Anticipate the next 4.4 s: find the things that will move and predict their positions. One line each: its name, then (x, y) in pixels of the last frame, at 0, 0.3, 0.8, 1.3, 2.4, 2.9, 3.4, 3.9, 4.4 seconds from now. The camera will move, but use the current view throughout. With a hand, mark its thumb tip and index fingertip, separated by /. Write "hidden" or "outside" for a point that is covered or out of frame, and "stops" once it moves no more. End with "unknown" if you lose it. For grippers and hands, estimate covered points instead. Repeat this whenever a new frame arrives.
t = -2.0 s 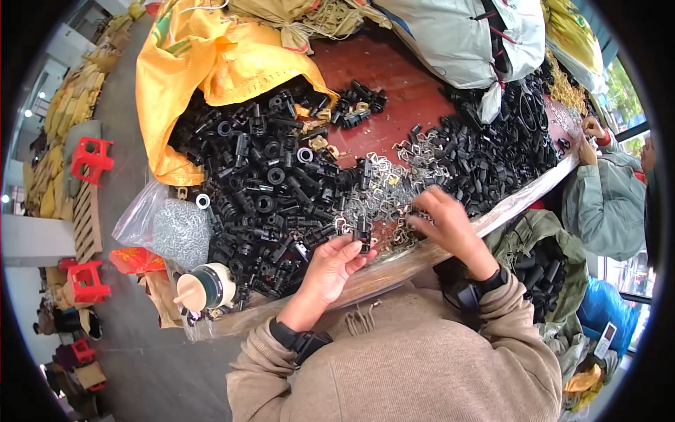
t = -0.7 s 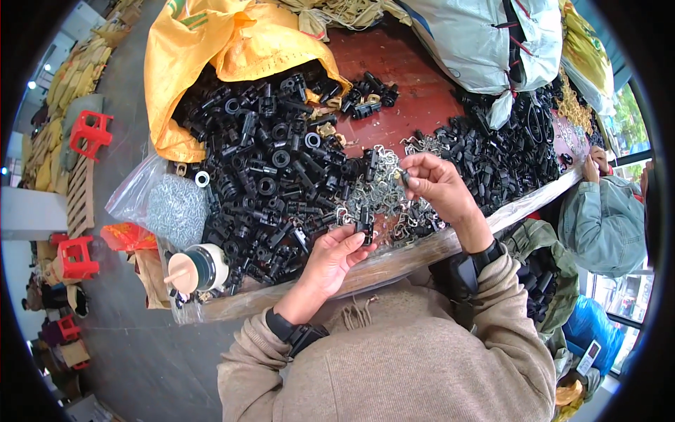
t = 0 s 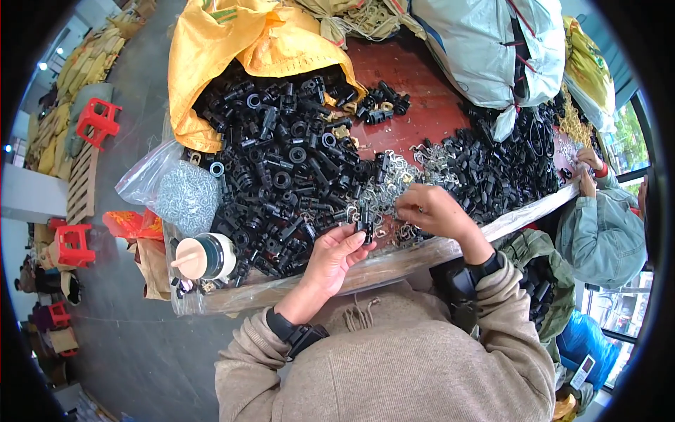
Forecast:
black plastic inner stem: (365, 223) (360, 224) (359, 219) (353, 223) (366, 224) (373, 233) (374, 234) (375, 233) (374, 239)
small beige plastic clip: hidden (388, 108) (384, 185) hidden (378, 226) (376, 235) stops
left hand: (360, 236)/(365, 228) (353, 239)/(359, 232) (354, 232)/(361, 221) (354, 238)/(358, 223) (356, 237)/(364, 224) (365, 242)/(374, 236) stops
right hand: (405, 204)/(401, 196) (398, 106)/(399, 102) (382, 179)/(386, 189) (371, 216)/(373, 224) (383, 217)/(382, 223) (382, 227)/(384, 230) (380, 237)/(385, 235) (382, 232)/(387, 232) (381, 230)/(389, 234)

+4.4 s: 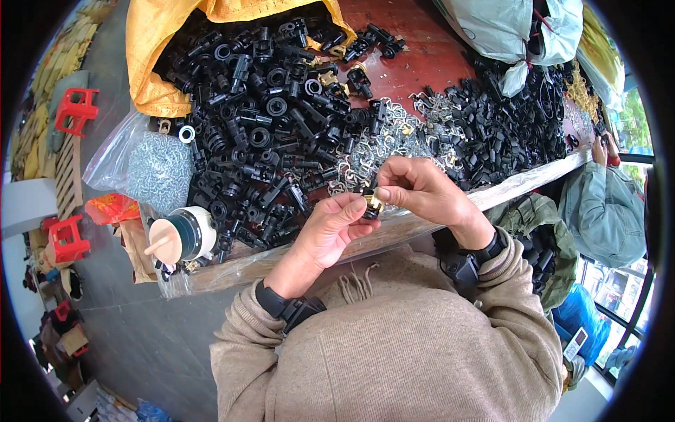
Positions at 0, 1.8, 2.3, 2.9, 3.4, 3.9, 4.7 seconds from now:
black plastic inner stem: (371, 200) hidden (361, 185) (371, 186) (369, 186) (376, 197) (371, 194)
small beige plastic clip: (373, 202) hidden (361, 194) (372, 197) (369, 195) (370, 202) (364, 196)
small black plastic button: hidden hidden (432, 146) (390, 187) (375, 194) (378, 203) (371, 196)
right hand: (380, 192)/(389, 195) (435, 149)/(435, 142) (434, 152)/(432, 144) (397, 184)/(389, 177) (376, 199)/(378, 182) (374, 223)/(382, 195) (494, 416)/outside

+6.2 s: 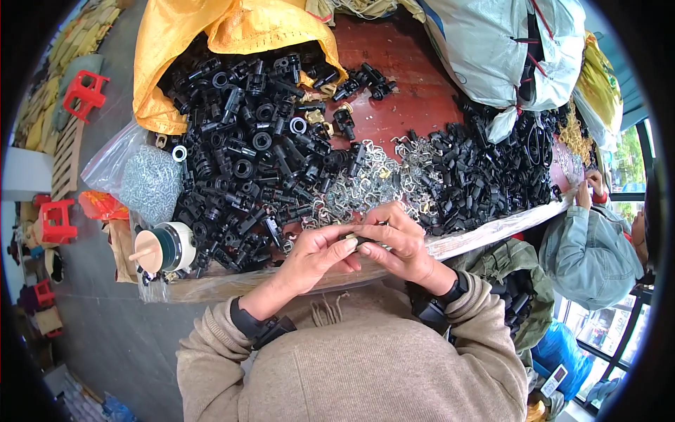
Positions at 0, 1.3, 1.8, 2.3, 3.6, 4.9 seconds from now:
black plastic inner stem: (353, 241) (338, 237) (336, 233) hidden (359, 248) (360, 241)
small beige plastic clip: (350, 237) (328, 240) (326, 235) hidden (357, 245) (352, 237)
black cylindrical plastic sleeve: hidden (519, 82) (533, 107) (565, 158) (388, 251) (404, 246)
left hand: (354, 241)/(364, 232) (328, 240)/(340, 232) (322, 241)/(335, 229) unknown
right hand: (362, 251)/(360, 230) (512, 87)/(529, 77) (525, 116)/(543, 104) (573, 169)/(569, 140) (390, 238)/(370, 235) (406, 221)/(393, 192)

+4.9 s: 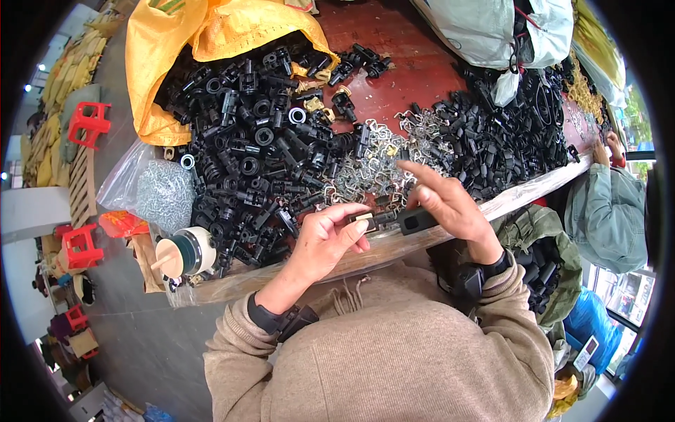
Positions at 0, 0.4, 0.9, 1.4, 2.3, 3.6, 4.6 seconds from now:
black cylindrical plastic sleeve: (418, 220) (405, 222) (395, 223) (384, 225) (389, 230) (378, 233) (547, 261)
left hand: (364, 224)/(369, 209) (368, 224)/(373, 211) (370, 227)/(377, 215) (367, 223)/(373, 214) (348, 185)/(348, 174) (387, 239)/(388, 205) (387, 255)/(391, 218)
right hand: (415, 194)/(400, 167) (420, 189)/(395, 175) (404, 194)/(387, 185) (394, 189)/(376, 194) (410, 247)/(360, 201) (382, 269)/(378, 210) (540, 272)/(554, 247)

